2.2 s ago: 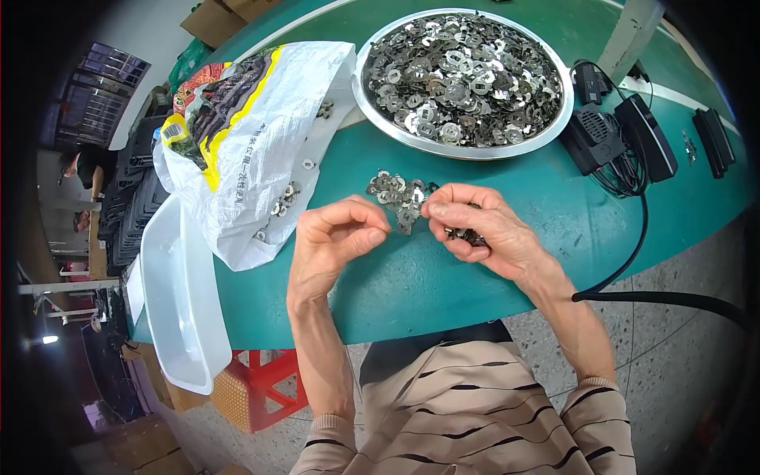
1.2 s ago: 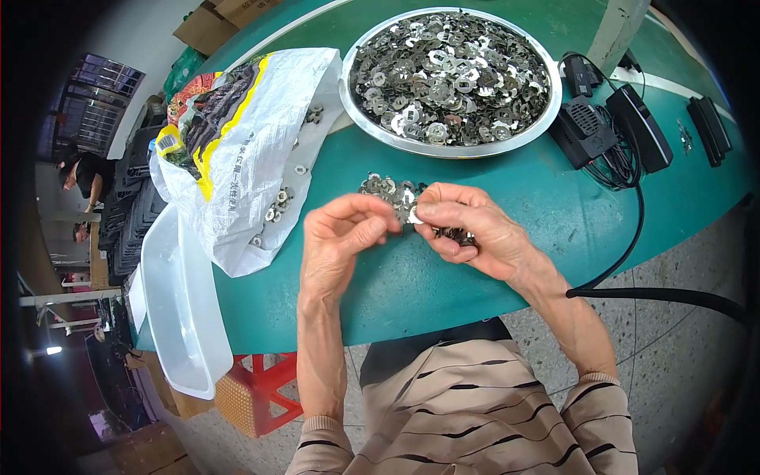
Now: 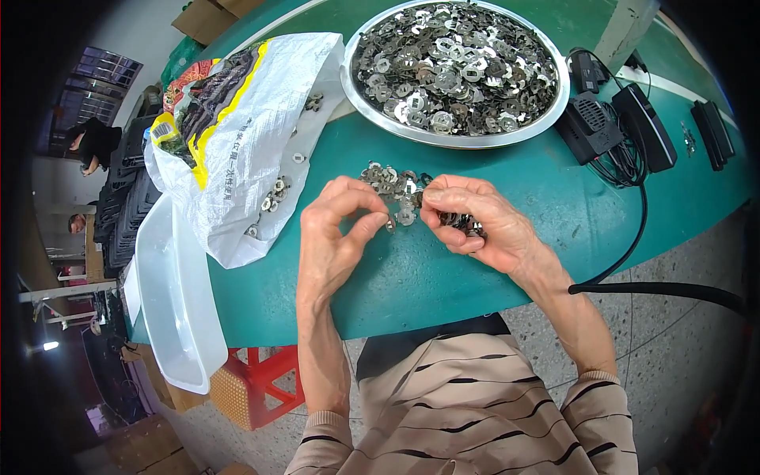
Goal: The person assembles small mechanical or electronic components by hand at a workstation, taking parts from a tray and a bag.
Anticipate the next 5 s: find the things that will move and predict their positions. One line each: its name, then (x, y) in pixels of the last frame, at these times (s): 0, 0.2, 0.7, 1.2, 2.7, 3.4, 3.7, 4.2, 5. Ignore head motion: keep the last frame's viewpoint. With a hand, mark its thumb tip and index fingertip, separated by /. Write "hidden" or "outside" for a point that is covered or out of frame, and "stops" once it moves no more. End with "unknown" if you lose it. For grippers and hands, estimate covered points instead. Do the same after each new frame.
bunch of metal washers: (461, 222) (454, 233) (449, 214) (449, 212) (457, 222) (450, 211) (453, 210) (459, 210) (453, 213)
small metal washer: (391, 223) (395, 221) (406, 219) (410, 226) hidden hidden hidden hidden hidden
left hand: (383, 222)/(380, 212) (388, 216)/(384, 207) (400, 226)/(403, 207) (411, 235)/(409, 219) (392, 224)/(396, 206) (390, 214)/(392, 214) (404, 227)/(402, 210) (404, 225)/(400, 203) (397, 220)/(400, 204)
right hand: (432, 195)/(428, 211) (418, 215)/(416, 228) (414, 233)/(413, 229) (417, 229)/(417, 219) (432, 196)/(423, 200) (415, 218)/(412, 217) (419, 216)/(416, 216) stops

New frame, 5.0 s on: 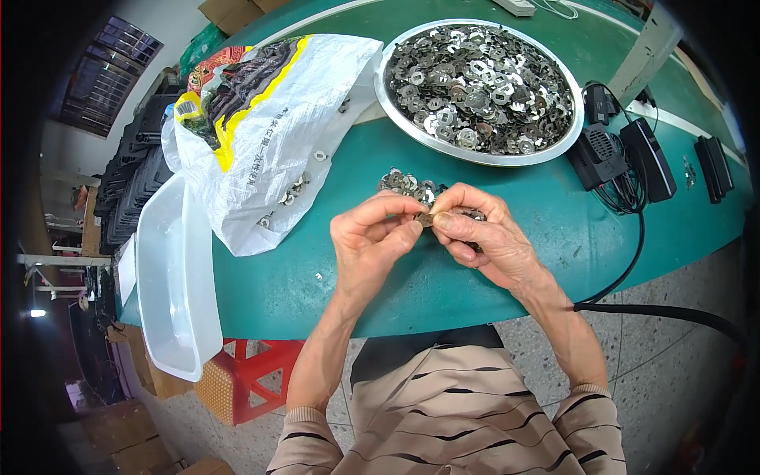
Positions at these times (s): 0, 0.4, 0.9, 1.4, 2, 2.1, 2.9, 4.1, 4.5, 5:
bunch of metal washers: (470, 223) (471, 226) (469, 227) (464, 231) (470, 236) (469, 237) (473, 222) (475, 220) (463, 231) (460, 234)
right hand: (443, 220)/(436, 218) (442, 223)/(436, 221) (440, 220)/(433, 222) (437, 222)/(422, 226) (443, 218)/(421, 221) (443, 220)/(421, 221) (441, 223)/(427, 219) (444, 221)/(438, 216) (439, 223)/(442, 214) (433, 226)/(437, 218)

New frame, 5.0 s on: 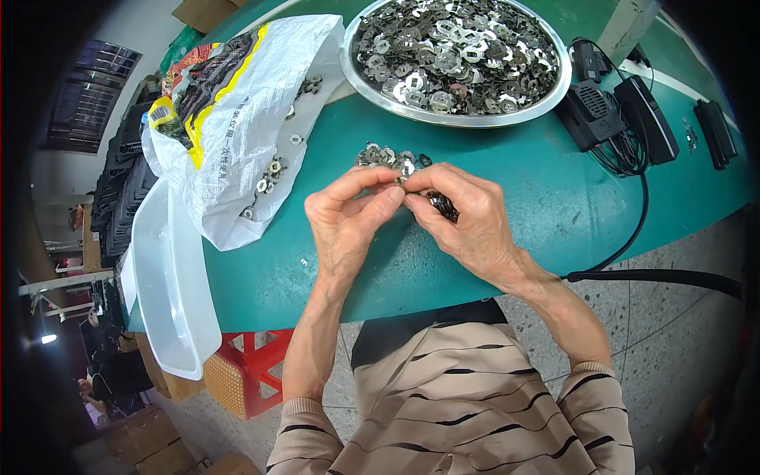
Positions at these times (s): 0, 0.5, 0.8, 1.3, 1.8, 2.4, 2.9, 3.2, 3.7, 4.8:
bunch of metal washers: (442, 205) (442, 206) (441, 206) (443, 196) (496, 338) (491, 334) (454, 198) (456, 190) (453, 193) (447, 213)
small metal washer: (400, 183) (395, 189) (393, 191) (399, 183) (415, 185) (419, 183) (396, 190) (401, 182) (404, 187) (405, 191)
left hand: (397, 195)/(395, 173) (387, 195)/(393, 179) (384, 194)/(394, 180) (398, 188)/(400, 169) (412, 187)/(413, 170) (415, 191)/(419, 179) (392, 183)/(392, 165) (404, 196)/(397, 170) (404, 199)/(400, 179) (386, 186)/(395, 178)
right hand: (413, 199)/(416, 189) (409, 204)/(412, 191) (409, 207)/(412, 191) (408, 194)/(416, 189) (481, 345)/(478, 333) (474, 338)/(472, 335) (418, 187)/(411, 197) (420, 176)/(412, 182) (422, 183)/(414, 191) (427, 178)/(414, 192)

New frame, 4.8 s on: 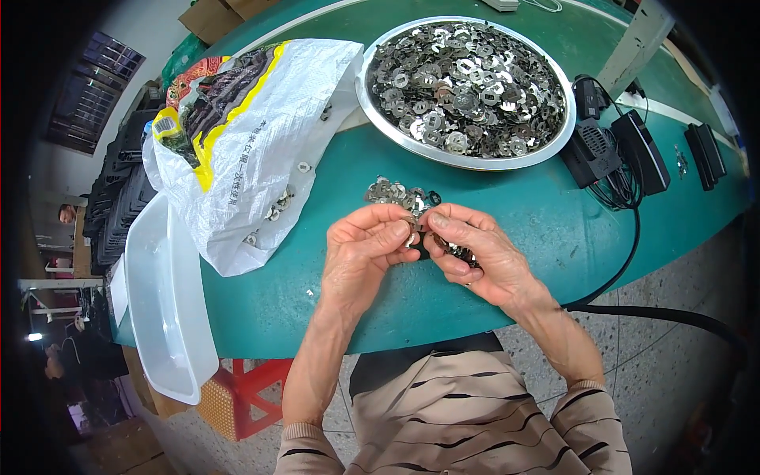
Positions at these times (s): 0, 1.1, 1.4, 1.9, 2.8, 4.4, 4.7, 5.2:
bunch of metal washers: (457, 251) (473, 244) (476, 241) (463, 257) (460, 255) (456, 259) (458, 260) (460, 250)
small metal washer: hidden (383, 204) (391, 205) (414, 220) (417, 235) (421, 226) hidden hidden
left hand: (399, 223)/(407, 214) (370, 215)/(370, 194) (381, 216)/(388, 197) (397, 226)/(399, 216) (403, 233)/(409, 225) (409, 229)/(413, 216) (400, 220)/(404, 204) (365, 220)/(365, 202)
right hand: (439, 217)/(425, 229) (462, 199)/(447, 228) (464, 199)/(451, 224) (441, 222)/(425, 239) (435, 234)/(424, 239) (433, 230)/(427, 240) (435, 231)/(432, 244) (443, 222)/(436, 229)

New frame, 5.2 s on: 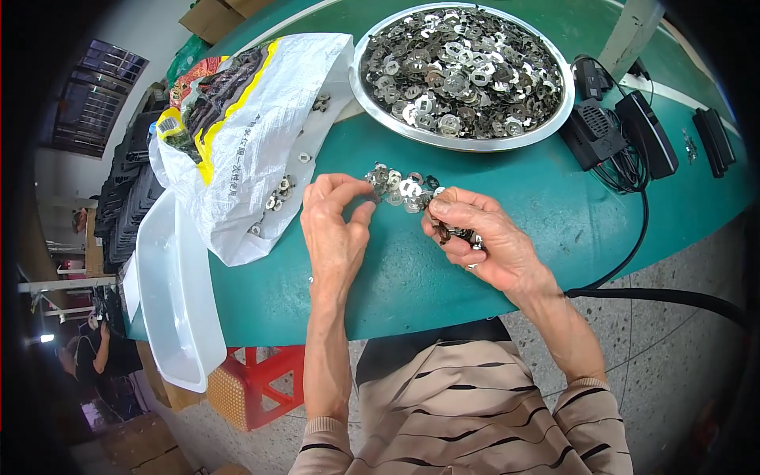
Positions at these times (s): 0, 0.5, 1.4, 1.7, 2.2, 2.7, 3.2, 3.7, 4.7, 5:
small metal washer: (375, 197) (374, 200) (407, 224) (410, 224) (418, 217) hidden hidden hidden hidden hidden
small metal washer: hidden hidden hidden hidden hidden (394, 198) (391, 202) (393, 209) (408, 223) (409, 220)
left hand: (366, 207)/(365, 189) (366, 210)/(362, 201) (412, 238)/(408, 218) (405, 230)/(403, 209) (395, 220)/(390, 197) (382, 208)/(387, 196) (378, 214)/(378, 203) (384, 217)/(384, 208) (396, 224)/(404, 212) (398, 222)/(403, 211)
right hand: (440, 205)/(433, 214) (440, 212)/(422, 214) (421, 235)/(419, 231) (424, 234)/(418, 224) (432, 218)/(426, 217) (445, 205)/(443, 211) (446, 208)/(427, 205) (441, 212)/(429, 207) (421, 238)/(420, 230) (422, 236)/(419, 226)

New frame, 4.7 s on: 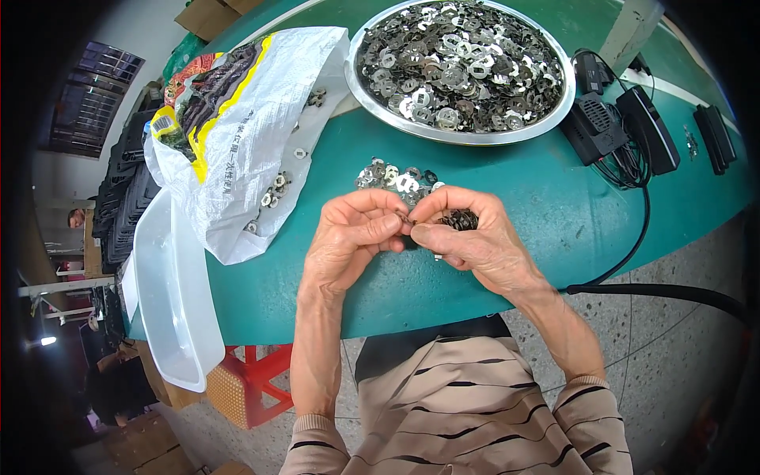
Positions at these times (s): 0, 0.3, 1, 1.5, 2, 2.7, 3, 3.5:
small metal washer: (405, 218) (406, 216) (418, 218) (438, 198) hidden hidden hidden hidden
dark metal washer: hidden hidden hidden (443, 245) (398, 270) stops
left hand: (393, 220)/(401, 207) (395, 218)/(400, 206) (411, 235)/(409, 217) (367, 196)/(363, 183) (371, 191)/(370, 183) (369, 205)/(366, 194) (371, 208)/(369, 199) (375, 203)/(369, 196)
right hand: (418, 234)/(417, 225) (420, 232)/(416, 222) (428, 219)/(423, 217) (445, 198)/(437, 206) (446, 192)/(440, 208) (440, 201)/(432, 212) (438, 205)/(424, 212) (436, 206)/(425, 214)

